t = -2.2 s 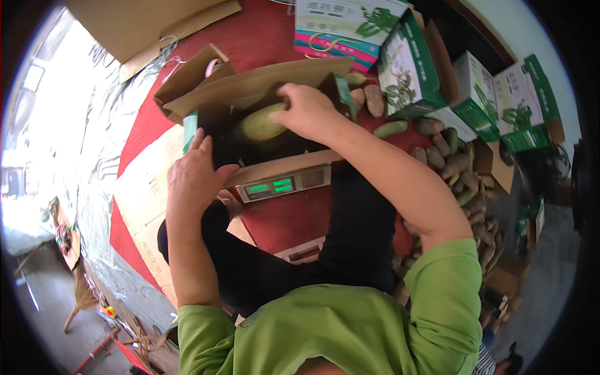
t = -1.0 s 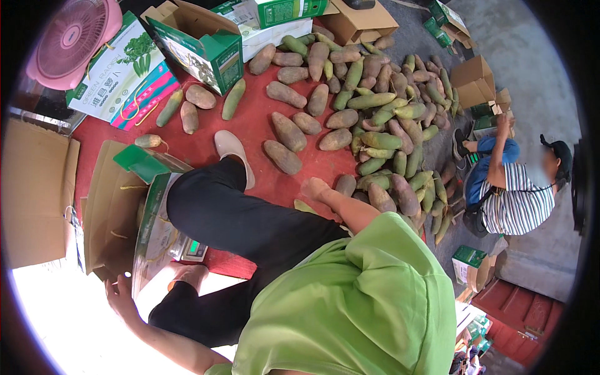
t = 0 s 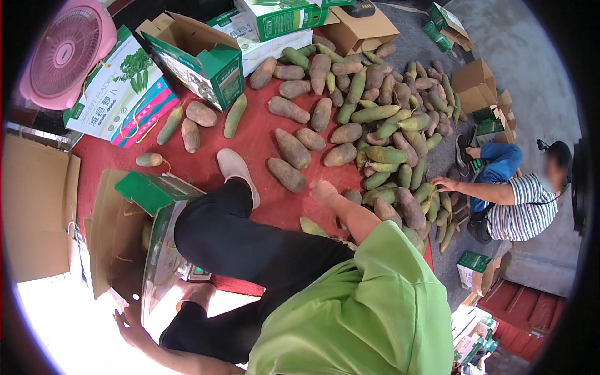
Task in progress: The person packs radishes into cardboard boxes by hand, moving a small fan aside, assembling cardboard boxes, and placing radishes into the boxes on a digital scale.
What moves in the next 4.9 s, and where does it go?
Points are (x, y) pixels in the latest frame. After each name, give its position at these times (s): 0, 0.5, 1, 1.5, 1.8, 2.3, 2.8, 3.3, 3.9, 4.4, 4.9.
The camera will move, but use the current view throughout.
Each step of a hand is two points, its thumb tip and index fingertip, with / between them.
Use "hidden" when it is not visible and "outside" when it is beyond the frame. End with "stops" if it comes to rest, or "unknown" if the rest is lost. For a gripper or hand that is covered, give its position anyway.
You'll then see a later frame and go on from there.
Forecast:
green and white cardboard box: (145, 244) (153, 245) (150, 247) (148, 243) (144, 242) (138, 255) (137, 253) (147, 240) (141, 240) stops
stubby brown radish: (310, 139) (310, 139) (307, 140) (316, 145) (320, 178) (292, 148) (125, 226) hidden hidden hidden hidden
left hand: (123, 308)/(115, 309) (126, 311)/(119, 308) (128, 314)/(123, 308) (133, 310)/(125, 304) (139, 308)/(130, 302) (148, 306)/(132, 295) (148, 304)/(136, 293) (137, 302)/(129, 291) (117, 309)/(111, 300) (113, 313)/(108, 305) (118, 312)/(114, 305)
right hand: (311, 195)/(312, 191) (315, 154)/(315, 140) (312, 148)/(307, 130) (317, 155)/(317, 135) (315, 186)/(320, 162) (290, 162)/(290, 134) (135, 244)/(98, 233) (267, 175)/(261, 164) (352, 237)/(351, 234) (371, 181)/(370, 174) (394, 172)/(398, 156)

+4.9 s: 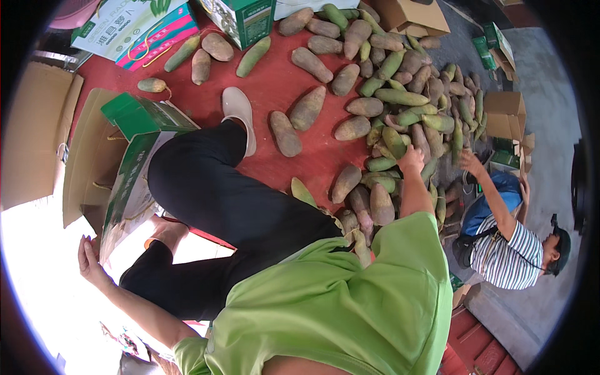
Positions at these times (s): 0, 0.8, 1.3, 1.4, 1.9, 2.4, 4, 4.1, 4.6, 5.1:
green and white cardboard box: (122, 169) (118, 174) (117, 177) (116, 178) (116, 185) (116, 177) (124, 169) (119, 177) (115, 173) (112, 180)
long green radish: (395, 143) (378, 142) (277, 60) (230, 49) (112, 152) (128, 191) stops
plump brown radish: (352, 128) (352, 128) (352, 128) (352, 128) (352, 128) (352, 128) (354, 134) (349, 134) (339, 146) (308, 112)
left hand: (85, 244)/(82, 236) (113, 243)/(106, 229) (117, 239)/(91, 223) (119, 239)/(88, 223) (122, 241)/(85, 224) (115, 238)/(84, 222) (91, 249)/(80, 238) (93, 257)/(78, 245) (114, 248)/(86, 231) (111, 251)/(84, 229)
right hand: (402, 162)/(411, 146) (378, 142)/(378, 145) (298, 78)/(297, 65) (250, 67)/(252, 48) (89, 180)/(97, 155) (82, 162)/(82, 143) (351, 134)/(360, 141) (347, 129)/(359, 139) (333, 149)/(347, 144) (298, 131)/(312, 107)

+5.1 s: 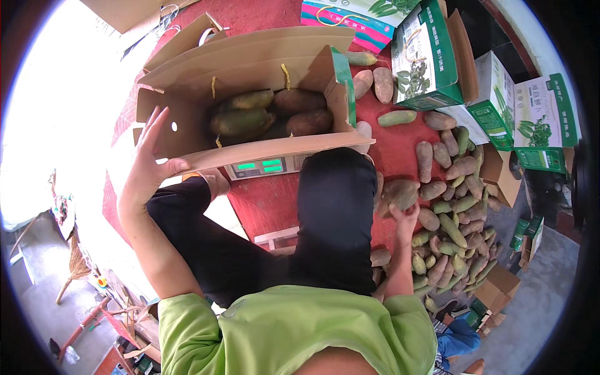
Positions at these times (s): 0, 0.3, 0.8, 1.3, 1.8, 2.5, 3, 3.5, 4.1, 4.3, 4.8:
green and white cardboard box: (253, 101) (250, 106) (245, 107) (258, 107) (257, 111) (257, 106) (248, 108) (255, 99) (251, 104) (262, 103) (155, 138)
plump brown radish: (401, 195) (432, 114) (303, 52) (303, 99) stops
left hand: (193, 169)/(165, 106) (195, 165)/(169, 107) (194, 152)/(173, 103) (186, 134)/(173, 103) (162, 116)/(159, 98) (152, 114)/(152, 100) (114, 123)/(114, 112) (154, 122)/(163, 122) (167, 111)/(177, 117) (174, 108)/(185, 115) (125, 166)/(131, 166)
right hand: (393, 206)/(411, 196) (415, 148)/(451, 107) (304, 105)/(316, 24) (411, 136)/(415, 121) (370, 221)/(371, 217) (373, 215)/(371, 212) (419, 120)/(417, 107) (358, 84)/(356, 81) (354, 81)/(356, 77) (368, 79)/(363, 77) (245, 47)/(236, 45)

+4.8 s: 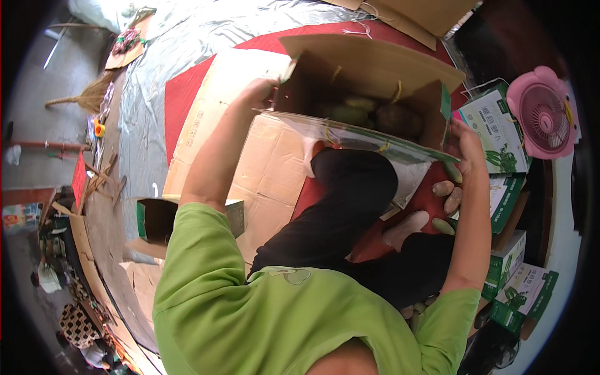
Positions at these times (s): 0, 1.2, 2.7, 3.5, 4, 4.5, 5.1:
green and white cardboard box: (361, 103) (209, 179) hidden hidden hidden hidden hidden
left hand: (285, 79)/(290, 86) (145, 111)/(136, 105) (264, 161)/(265, 153) (283, 140)/(281, 133) (310, 132)/(304, 126) (362, 118)/(352, 114) (357, 120)/(348, 119)
right hand: (453, 129)/(445, 118) (259, 130)/(252, 124) (369, 291)/(369, 291) (388, 280)/(390, 276) (459, 305)/(461, 304) (504, 322)/(507, 324) (513, 316)/(512, 324)

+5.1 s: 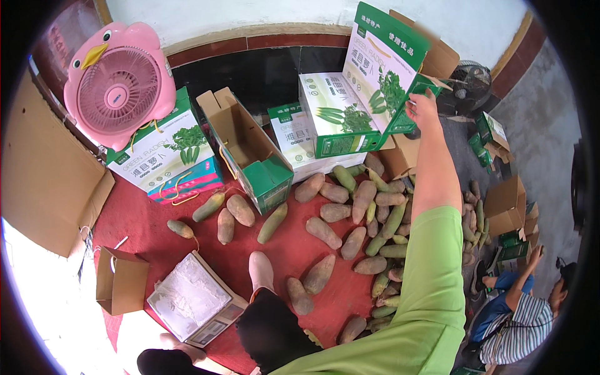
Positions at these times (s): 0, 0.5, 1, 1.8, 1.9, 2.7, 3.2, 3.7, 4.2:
green and white cardboard box: (394, 77) (382, 79) (356, 80) (127, 295) (131, 312) (152, 312) (162, 300) (160, 301) (156, 299)
left hand: (144, 346)/(148, 342) (138, 348)/(145, 345) (116, 340)/(116, 331) (120, 355)/(90, 348) (130, 357)/(106, 344) (145, 355)/(146, 351) (148, 353)/(145, 348) (144, 352)/(142, 349) (143, 351)/(140, 349)
right hand: (411, 96)/(425, 90) (391, 95)/(400, 87) (456, 120)/(457, 105) (166, 276)/(167, 271) (172, 280)/(174, 279) (258, 251)/(253, 241) (340, 312)/(338, 309) (359, 335)/(359, 330) (345, 326)/(362, 311)

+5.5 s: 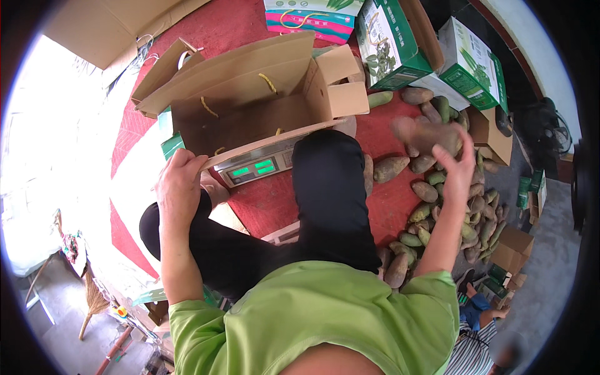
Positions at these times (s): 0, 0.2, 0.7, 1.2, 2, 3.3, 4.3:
tapered brown radish: (427, 137) (386, 79) (268, 109) hidden hidden hidden hidden
oblong brown radish: (367, 173) (367, 173) (367, 173) (367, 173) (359, 172) (278, 78) hidden
right hand: (434, 149)/(452, 127) (406, 96)/(416, 52) (273, 120)/(263, 88) (370, 85)/(368, 68) (349, 185)/(367, 183) (317, 108)/(310, 65) (307, 63)/(299, 41)

